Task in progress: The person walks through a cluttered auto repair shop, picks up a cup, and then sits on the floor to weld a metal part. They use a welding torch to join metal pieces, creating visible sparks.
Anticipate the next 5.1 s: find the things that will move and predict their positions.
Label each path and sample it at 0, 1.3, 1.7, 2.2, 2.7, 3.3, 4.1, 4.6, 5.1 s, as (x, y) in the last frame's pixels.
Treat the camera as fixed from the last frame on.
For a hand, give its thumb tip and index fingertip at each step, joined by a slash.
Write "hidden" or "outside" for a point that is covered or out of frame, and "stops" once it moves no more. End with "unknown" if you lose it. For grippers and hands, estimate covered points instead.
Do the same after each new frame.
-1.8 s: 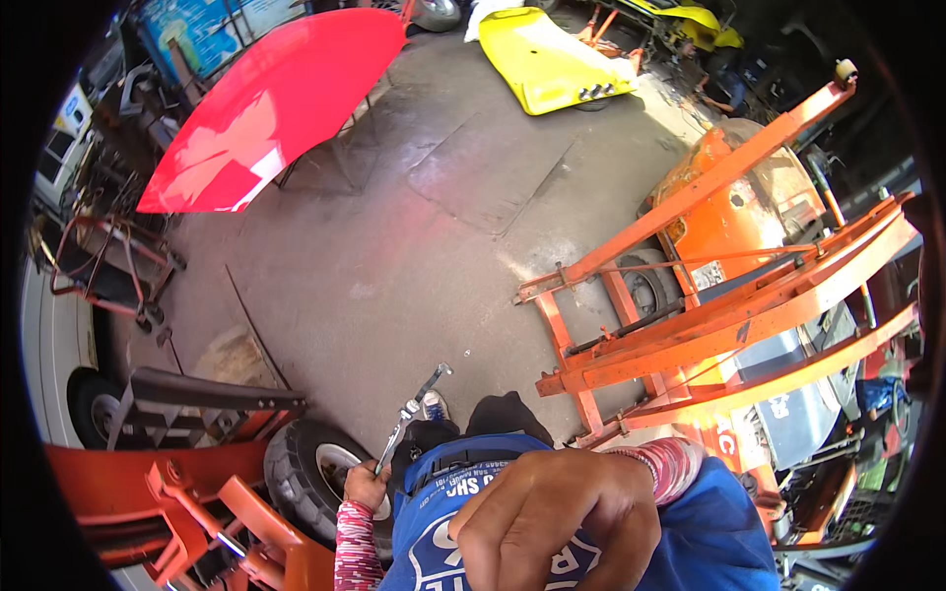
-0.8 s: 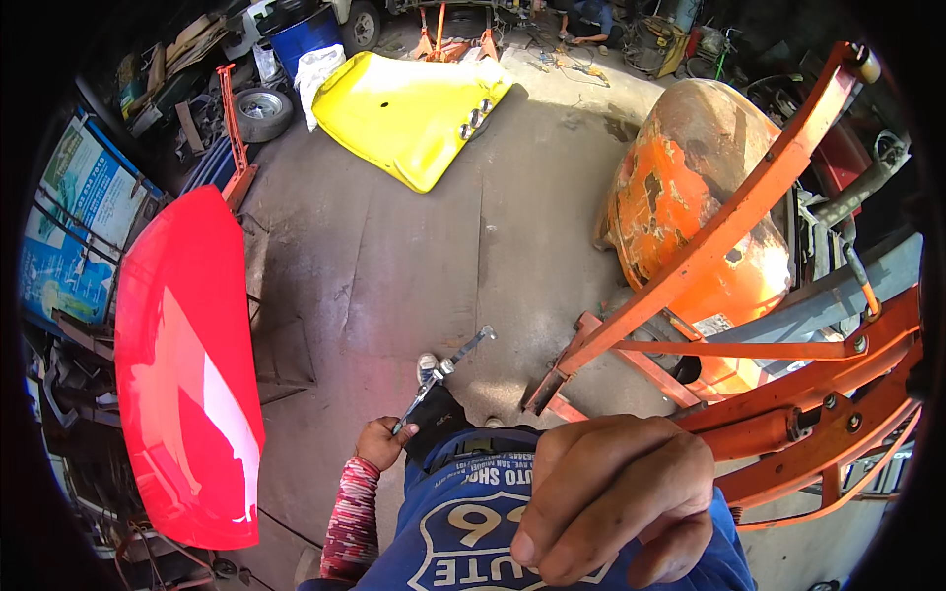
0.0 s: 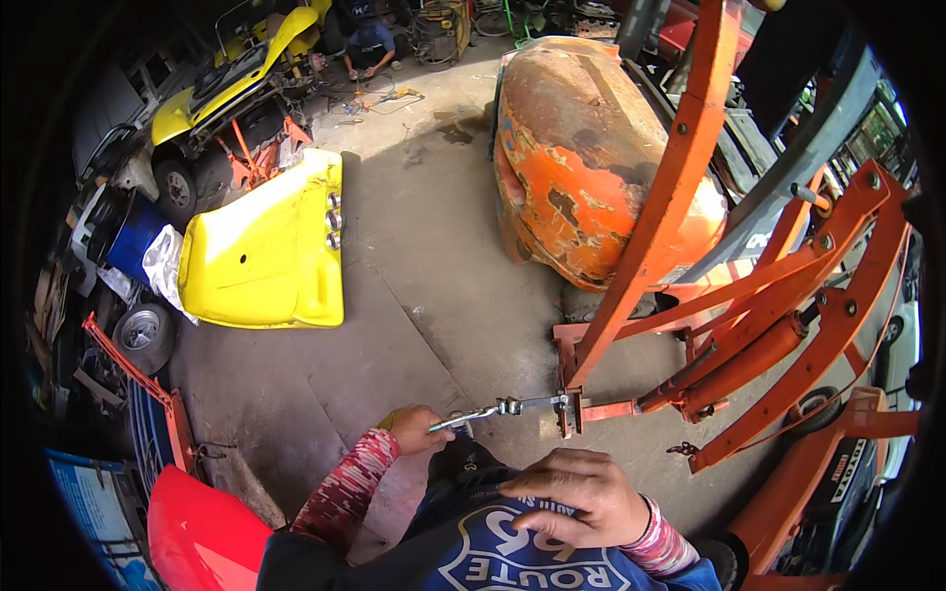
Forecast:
silver locking pliers: (466, 418) (774, 480) (813, 416) (855, 365) (873, 319) (882, 309) (897, 380) (896, 436) hidden
flat metal strip bracket with bent end: (540, 403) (794, 485) (825, 417) (863, 365) (880, 330) (886, 316) (897, 397) (893, 452) hidden
left hand: (451, 439)/(441, 434) (770, 490)/(758, 488) (808, 425)/(802, 424) (853, 371)/(850, 373) (872, 321)/(870, 317) (880, 310)/(879, 308) (897, 373)/(896, 368) (897, 429)/(897, 425) unknown
right hand: (519, 527)/(510, 490) (819, 510)/(823, 501) (787, 519)/(784, 520) (860, 380)/(856, 381) (878, 359)/(876, 361) (892, 328)/(890, 329) (864, 391)/(861, 390) (877, 446)/(873, 449) (868, 447)/(867, 447)

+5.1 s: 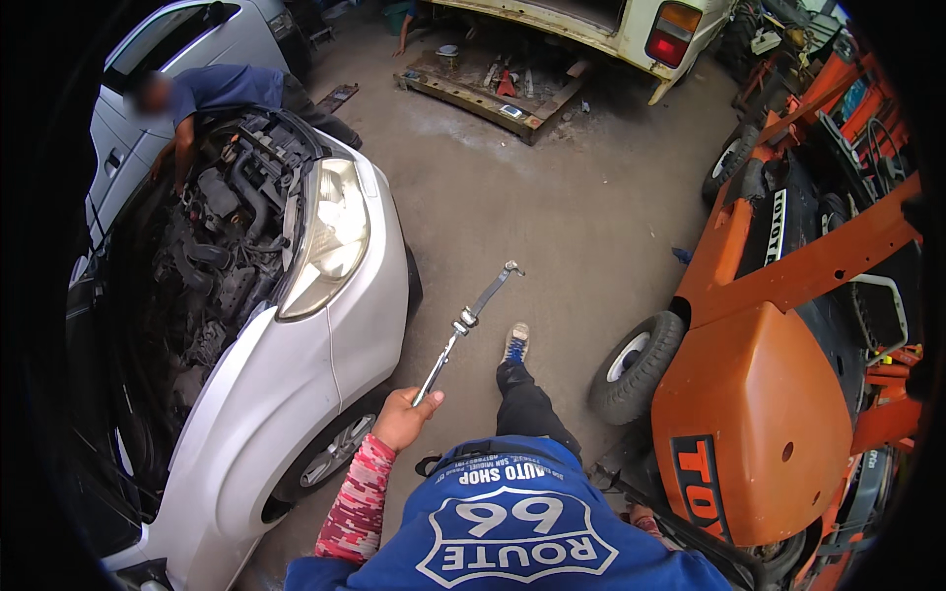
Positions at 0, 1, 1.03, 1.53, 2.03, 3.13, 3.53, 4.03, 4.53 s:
silver locking pliers: (442, 359) (411, 69) (410, 67) (399, 55) (402, 56) (437, 79) (444, 73) (409, 51) (366, 41)
flat metal strip bracket with bent end: (491, 290) (426, 47) (423, 47) (398, 47) (401, 52) (438, 85) (446, 73) (409, 49) (362, 38)
white and orange plastic cup: hidden hidden hidden hidden (474, 40) (519, 83) (497, 61) (461, 41) (437, 27)
left hand: (440, 395)/(426, 416) (414, 74)/(412, 84) (413, 73)/(411, 82) (406, 56)/(407, 58) (408, 53)/(408, 54) (442, 73)/(443, 77) (448, 68)/(447, 70) (414, 46)/(416, 50) (374, 36)/(374, 40)
right hand: (629, 500)/(626, 499) (561, 172)/(562, 181) (564, 174)/(566, 181) (497, 30)/(500, 32) (492, 40)/(497, 40) (528, 82)/(533, 81) (508, 63)/(508, 64) (469, 39)/(471, 41) (442, 25)/(443, 27)

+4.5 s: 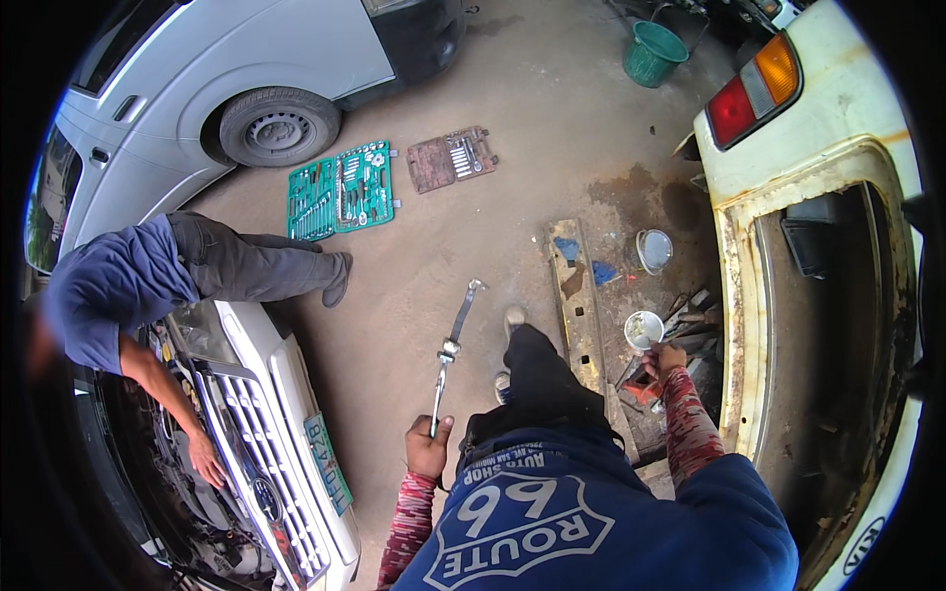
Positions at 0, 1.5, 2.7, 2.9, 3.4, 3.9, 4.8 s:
silver locking pliers: (440, 386) outside (588, 1) outside outside outside (583, 32)
flat metal strip bracket with bent end: (461, 315) outside (593, 9) (594, 4) outside outside (528, 29)
white and orange plastic cup: (643, 329) (636, 18) (650, 58) (649, 56) (669, 15) outside (496, 14)
left hand: (450, 418)/(441, 434) outside (594, 1)/(593, 2) outside outside outside (593, 23)/(606, 26)
right hand: (652, 340)/(649, 344) (645, 22)/(649, 24) (652, 63)/(654, 66) (655, 62)/(656, 66) (674, 21)/(674, 22) outside outside

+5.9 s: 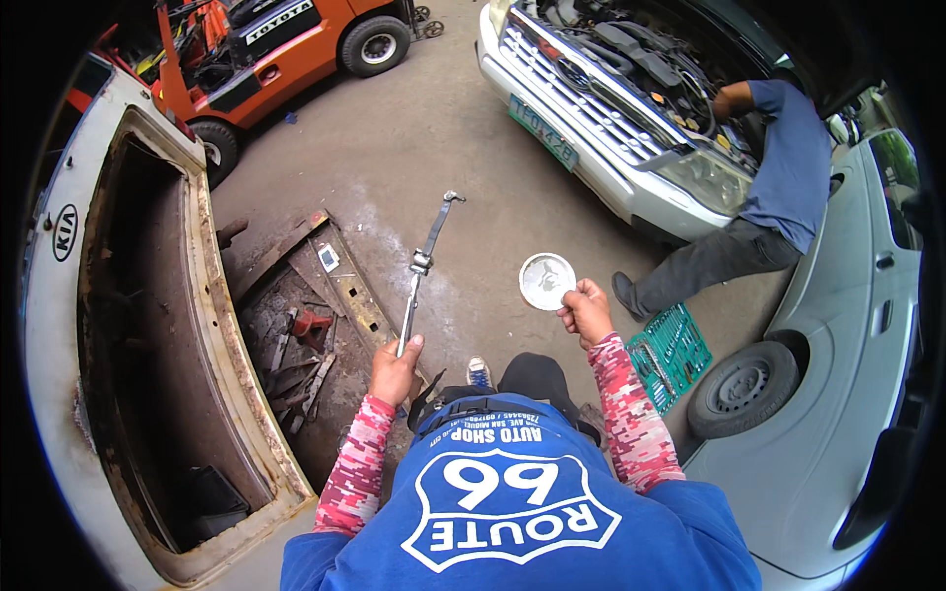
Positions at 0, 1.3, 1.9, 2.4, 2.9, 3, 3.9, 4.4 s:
silver locking pliers: (411, 303) (355, 36) outside outside outside outside outside outside
flat metal strip bracket with bent end: (436, 226) (376, 17) outside outside outside outside outside outside
white and orange plastic cup: (547, 281) (432, 8) outside outside outside outside outside outside
left hand: (419, 338)/(413, 364) (356, 43)/(351, 48) (389, 3)/(384, 8) outside outside outside outside outside
right hand: (564, 296)/(570, 294) (440, 10)/(443, 11) outside outside outside outside outside outside

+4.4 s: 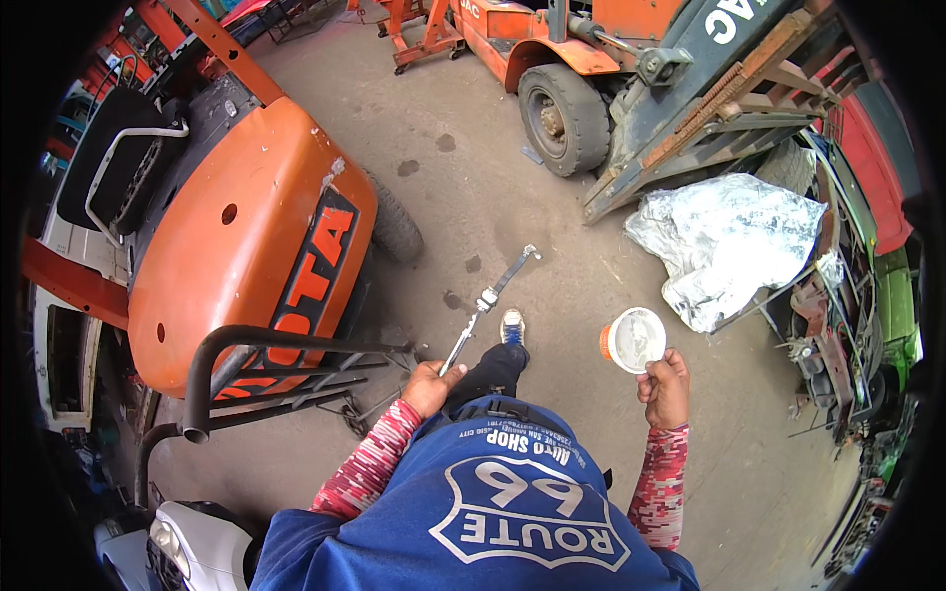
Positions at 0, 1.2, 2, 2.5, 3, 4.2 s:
silver locking pliers: (464, 335) (361, 66) (284, 30) (283, 21) outside outside
flat metal strip bracket with bent end: (511, 270) (356, 47) (285, 19) (290, 10) outside outside
white and orange plastic cup: (634, 340) (405, 7) outside outside outside outside
left hand: (462, 367)/(450, 386) (372, 69)/(376, 75) (290, 30)/(290, 32) (283, 22)/(281, 25) outside outside
right hand: (651, 361)/(657, 358) (419, 3)/(421, 2) outside outside outside outside

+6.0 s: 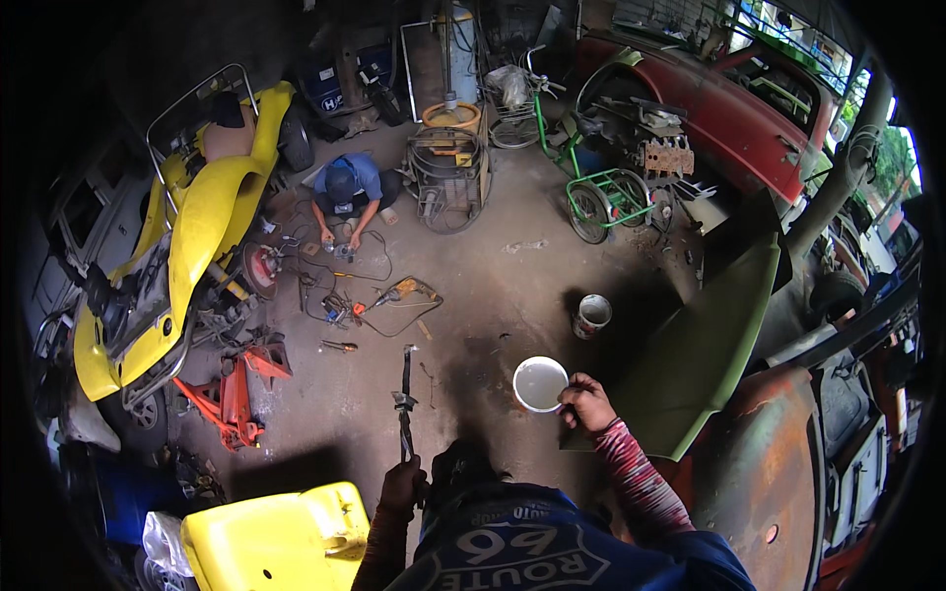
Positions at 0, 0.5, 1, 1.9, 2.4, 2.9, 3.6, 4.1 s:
silver locking pliers: (405, 431) (417, 309) (424, 252) (456, 237) (495, 244) (495, 303) (493, 326) (515, 344)
flat metal strip bracket with bent end: (406, 371) (432, 279) (426, 239) (428, 239) (455, 256) (464, 313) (469, 319) (475, 333)
white and orange plastic cup: (540, 384) (535, 301) (515, 245) (487, 218) (487, 241) (486, 290) (498, 310) (499, 322)
left hand: (414, 457)/(417, 474) (423, 324)/(418, 335) (433, 259)/(431, 269) (472, 231)/(481, 235) (506, 230)/(515, 229) (502, 291)/(510, 291) (501, 319)/(509, 324) (528, 341)/(525, 358)
right hand: (562, 394)/(563, 388) (543, 279)/(542, 278) (523, 210)/(523, 212) (492, 185)/(493, 184) (482, 210)/(481, 207) (481, 271)/(479, 269) (491, 293)/(489, 291) (527, 243)/(522, 248)

